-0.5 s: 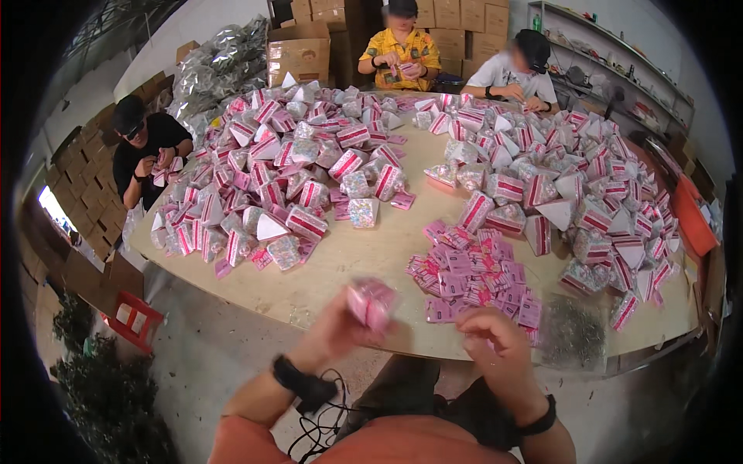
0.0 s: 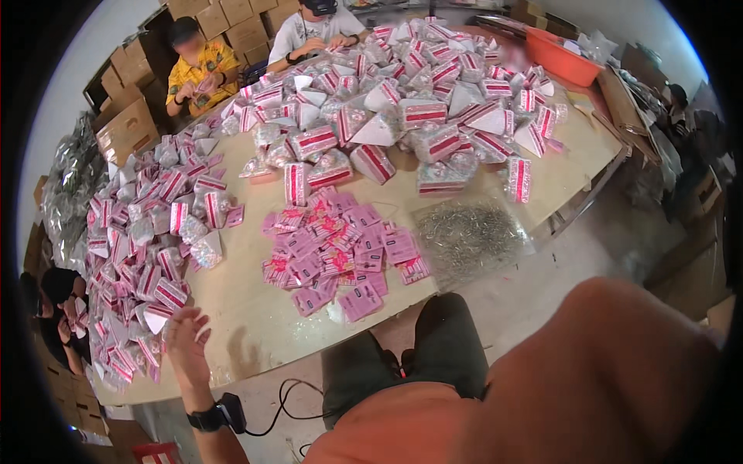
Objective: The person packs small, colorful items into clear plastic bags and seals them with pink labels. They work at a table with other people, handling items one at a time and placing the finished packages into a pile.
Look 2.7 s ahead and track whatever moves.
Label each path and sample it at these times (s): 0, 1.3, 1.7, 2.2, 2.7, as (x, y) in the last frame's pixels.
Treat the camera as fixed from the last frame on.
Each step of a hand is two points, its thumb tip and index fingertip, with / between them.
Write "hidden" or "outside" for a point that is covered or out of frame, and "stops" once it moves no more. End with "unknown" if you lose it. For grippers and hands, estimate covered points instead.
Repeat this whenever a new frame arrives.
pink label card: (360, 302) (378, 294) (409, 302) (407, 304) (389, 297)
left hand: (186, 320)/(190, 311) (363, 321)/(348, 294) (355, 323)/(340, 295) (352, 320)/(334, 295) (323, 314)/(300, 284)

